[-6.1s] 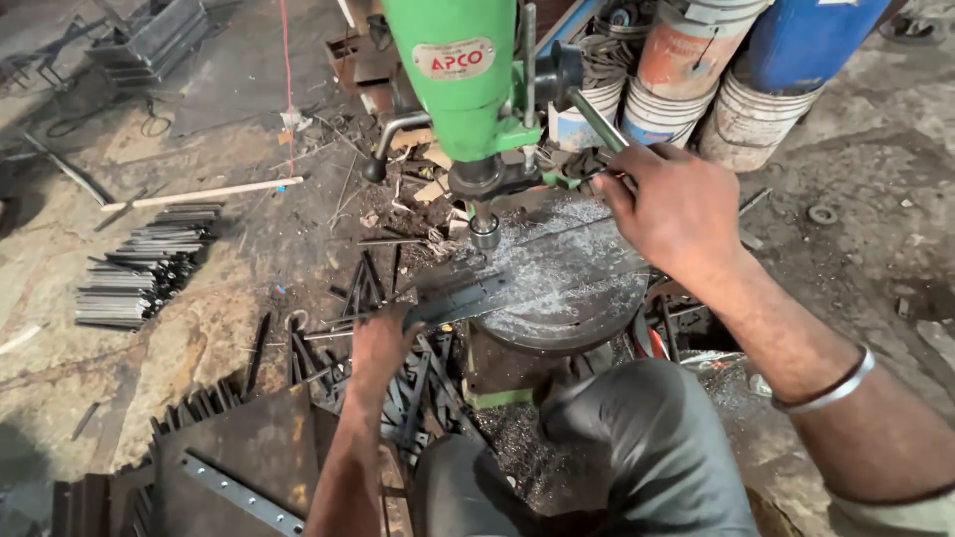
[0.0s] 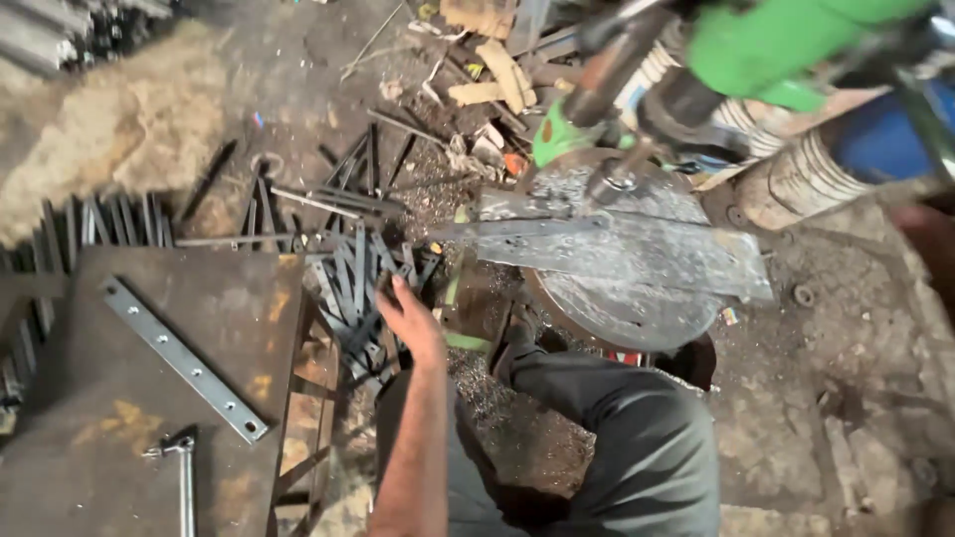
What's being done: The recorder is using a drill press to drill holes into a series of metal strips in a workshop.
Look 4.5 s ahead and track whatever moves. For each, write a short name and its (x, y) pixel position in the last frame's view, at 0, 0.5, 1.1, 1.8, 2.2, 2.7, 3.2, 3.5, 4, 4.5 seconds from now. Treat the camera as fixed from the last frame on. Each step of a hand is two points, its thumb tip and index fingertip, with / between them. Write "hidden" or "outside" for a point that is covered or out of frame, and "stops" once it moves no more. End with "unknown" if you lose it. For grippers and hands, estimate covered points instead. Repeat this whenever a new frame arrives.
flat dark metal strip: (525, 228) (512, 219) stops
steel drill press feed lever with black grip: (931, 131) (811, 163) (798, 169) (795, 183) (768, 197) (713, 202) (714, 197) stops
left hand: (399, 281)/(392, 279) (478, 212)/(458, 183) (485, 231)/(461, 197) (506, 231)/(479, 201) (509, 234)/(479, 199) (502, 232)/(474, 201) (484, 225)/(474, 200) (487, 224)/(477, 201) (483, 228)/(476, 202) (491, 217)/(478, 205)

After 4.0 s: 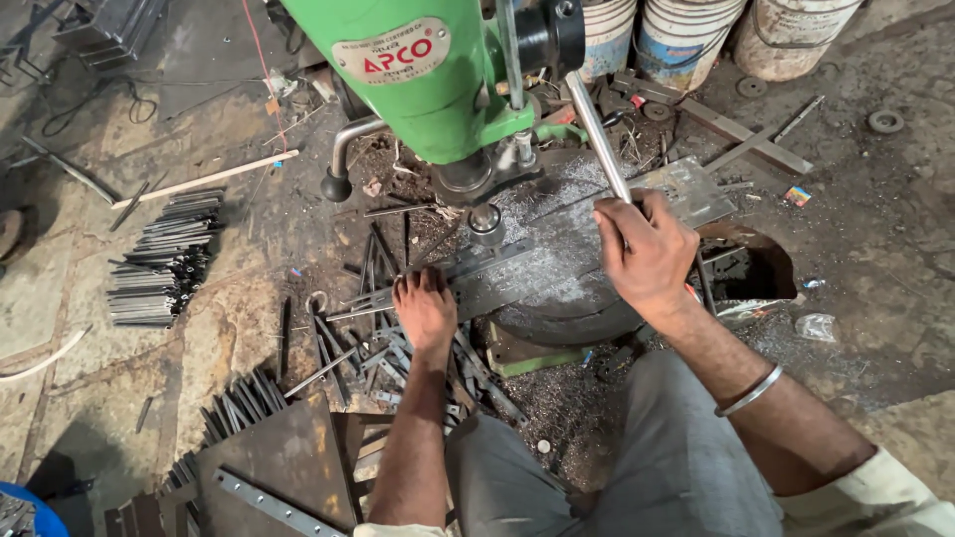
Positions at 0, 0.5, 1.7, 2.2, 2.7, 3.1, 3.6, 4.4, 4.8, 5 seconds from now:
flat dark metal strip: (473, 261) (473, 260) (481, 260) (477, 263) (475, 254) (470, 256) (484, 246) stops
steel drill press feed lever with black grip: (601, 146) (600, 144) (633, 133) (608, 138) (627, 115) (614, 110) (600, 93) (615, 127) (622, 113) (610, 126)
left hand: (443, 286)/(427, 269) (440, 276)/(430, 270) (445, 283)/(425, 266) (445, 286)/(424, 265) (441, 278)/(423, 263) (437, 277)/(425, 264) (458, 268)/(441, 257) stops
right hand: (596, 212)/(600, 206) (595, 212)/(599, 206) (628, 204)/(638, 190) (604, 207)/(610, 191) (634, 181)/(637, 168) (631, 190)/(639, 145) (627, 192)/(631, 116) (613, 199)/(649, 184) (617, 189)/(637, 130) (605, 207)/(630, 150)

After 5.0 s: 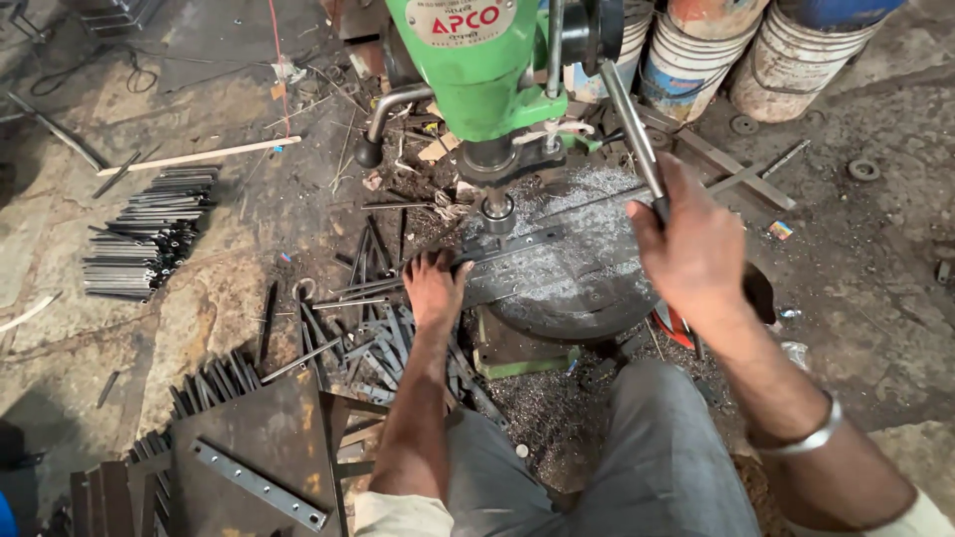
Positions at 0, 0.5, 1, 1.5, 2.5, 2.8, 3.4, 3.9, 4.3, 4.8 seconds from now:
steel drill press feed lever with black grip: (636, 136) (650, 127) (655, 120) (638, 140) (626, 145) (626, 146) (628, 144) (655, 130) (631, 147) (626, 144)
left hand: (469, 267)/(453, 252) (473, 265)/(453, 251) (474, 267)/(450, 249) (477, 263)/(449, 244) (443, 262)/(433, 257) stops
right hand: (635, 203)/(665, 151) (641, 191)/(668, 136) (649, 186)/(669, 127) (630, 212)/(651, 166) (620, 207)/(651, 176) (619, 205)/(651, 178) (621, 206)/(655, 177) (662, 183)/(687, 131) (621, 212)/(639, 216) (618, 210)/(639, 220)

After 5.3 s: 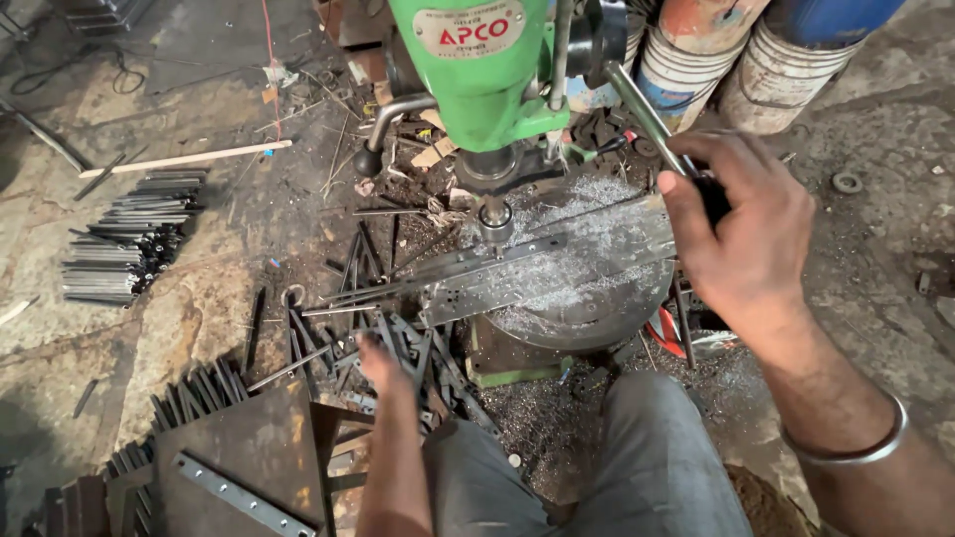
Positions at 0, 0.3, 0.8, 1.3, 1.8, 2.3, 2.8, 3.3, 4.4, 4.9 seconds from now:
flat dark metal strip: (498, 257) (498, 257) (521, 253) (517, 252) (515, 251) (511, 248) (509, 254) (515, 251) (525, 254) (524, 244)
steel drill press feed lever with black grip: (660, 134) (669, 126) (675, 121) (676, 121) (668, 119) (661, 128) (652, 135) (653, 128) stops
left hand: (364, 330)/(383, 328) (390, 325)/(391, 320) (438, 279)/(425, 270) (439, 277)/(427, 267) (442, 274)/(429, 265) (450, 286)/(434, 280) (468, 284)/(449, 277) (478, 287)/(460, 276) stops
right hand: (669, 166)/(686, 138) (670, 165)/(688, 143) (675, 171)/(693, 158) (674, 169)/(692, 161) (669, 174)/(682, 163) (665, 182)/(681, 176) (660, 187)/(678, 179) (660, 183)/(677, 177) (655, 181)/(671, 170) (654, 174)/(670, 168)

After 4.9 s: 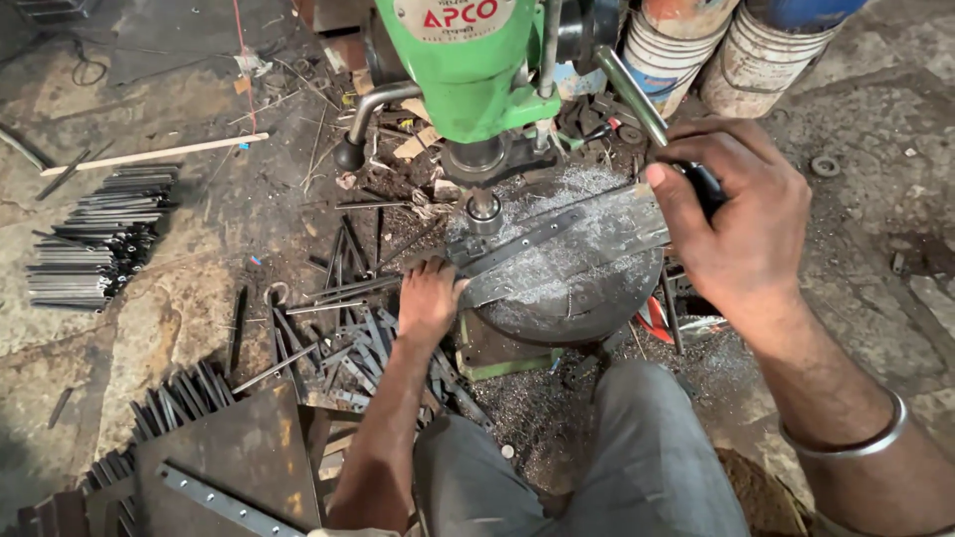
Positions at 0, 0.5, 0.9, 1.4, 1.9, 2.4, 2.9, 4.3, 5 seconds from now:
steel drill press feed lever with black grip: (648, 116) (652, 123) (646, 123) (645, 123) (654, 124) (638, 148) (647, 142) (617, 142) (613, 142)
left hand: (465, 282)/(452, 271) (465, 275)/(449, 263) (465, 280)/(448, 264) (463, 277)/(447, 261) (465, 272)/(443, 260) (462, 273)/(442, 260) (462, 273)/(444, 259) (406, 279)/(404, 268) (420, 298)/(420, 289)
right hand: (653, 168)/(669, 161) (660, 175)/(677, 163) (658, 174)/(670, 166) (656, 179)/(670, 167) (665, 178)/(676, 166) (639, 210)/(664, 164) (648, 208)/(664, 160) (606, 203)/(625, 207) (605, 202)/(624, 208)

